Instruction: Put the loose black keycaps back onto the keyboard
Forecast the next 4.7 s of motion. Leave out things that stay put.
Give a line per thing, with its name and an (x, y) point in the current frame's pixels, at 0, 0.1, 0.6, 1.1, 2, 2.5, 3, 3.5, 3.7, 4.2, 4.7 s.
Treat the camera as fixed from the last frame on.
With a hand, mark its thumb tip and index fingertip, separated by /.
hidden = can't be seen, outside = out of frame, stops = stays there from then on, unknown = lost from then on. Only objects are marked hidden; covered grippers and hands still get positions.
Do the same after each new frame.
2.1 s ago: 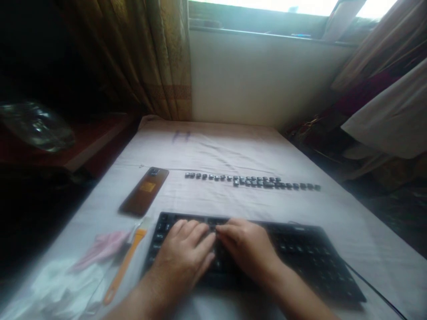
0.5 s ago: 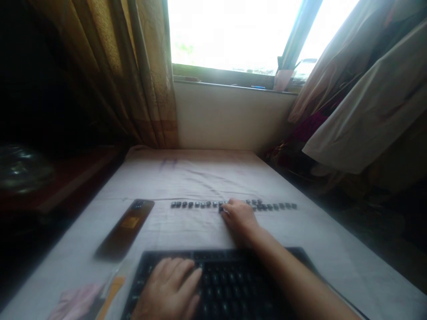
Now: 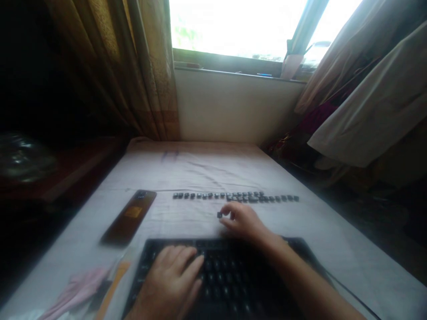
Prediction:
small black keycap: (220, 215) (218, 226) (215, 252) (214, 253) (211, 254) (213, 251) hidden hidden hidden hidden hidden
left hand: (194, 273)/(203, 258) (194, 272)/(203, 259) (205, 280)/(210, 259) (207, 281)/(211, 259) (208, 281)/(212, 259) (208, 281)/(211, 260) (198, 277)/(210, 260) (199, 268)/(205, 253) (188, 259)/(191, 247) (182, 270)/(186, 252) (181, 272)/(185, 253)
right hand: (224, 219)/(222, 216) (224, 231)/(221, 228) (219, 260)/(214, 255) (219, 259)/(214, 256) (214, 253)/(210, 257) (215, 249)/(212, 254) (214, 249)/(209, 251) (230, 235)/(224, 237) (241, 222)/(235, 222) (237, 204)/(230, 201) (236, 202)/(230, 200)

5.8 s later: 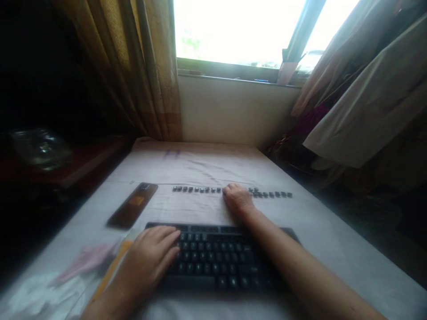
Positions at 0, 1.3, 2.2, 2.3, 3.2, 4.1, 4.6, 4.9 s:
small black keycap: hidden (217, 211) (219, 209) (218, 210) (218, 210) (214, 231) (212, 238) (213, 238)
left hand: (175, 246)/(180, 233) (198, 275)/(203, 253) (200, 275)/(206, 254) (200, 276)/(206, 254) (200, 277)/(207, 254) (200, 277)/(207, 253) (211, 282)/(210, 249) (215, 285)/(211, 248)
right hand: (226, 194)/(224, 194) (221, 214)/(220, 211) (220, 213)/(216, 208) (220, 213)/(217, 210) (220, 212)/(217, 211) (218, 234)/(211, 230) (218, 241)/(209, 236) (217, 241)/(209, 235)

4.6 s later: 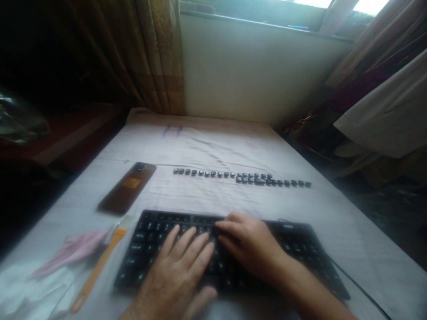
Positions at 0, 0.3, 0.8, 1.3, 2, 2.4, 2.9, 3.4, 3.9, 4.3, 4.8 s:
left hand: (215, 283)/(216, 247) (221, 288)/(217, 245) (224, 277)/(217, 237) (224, 275)/(217, 237) (224, 277)/(217, 237) (223, 277)/(217, 236) (224, 275)/(217, 235) (223, 274)/(217, 235) stops
right hand: (224, 235)/(214, 229) (224, 236)/(215, 227) (224, 233)/(216, 231) (225, 228)/(220, 233) (224, 226)/(221, 233) (223, 226)/(221, 233) (223, 234)/(215, 230) (224, 230)/(217, 232) (223, 228)/(223, 234) stops

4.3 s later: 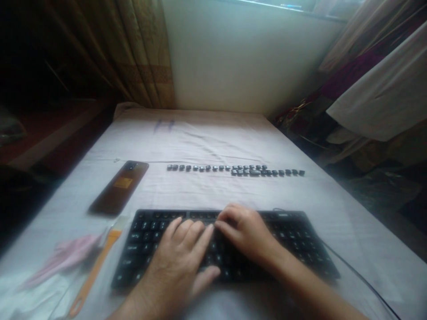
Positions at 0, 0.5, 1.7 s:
left hand: (219, 264)/(213, 231) (219, 264)/(213, 231) (183, 229)/(185, 213)
right hand: (218, 222)/(219, 228) (219, 222)/(220, 229) (243, 174)/(235, 171)

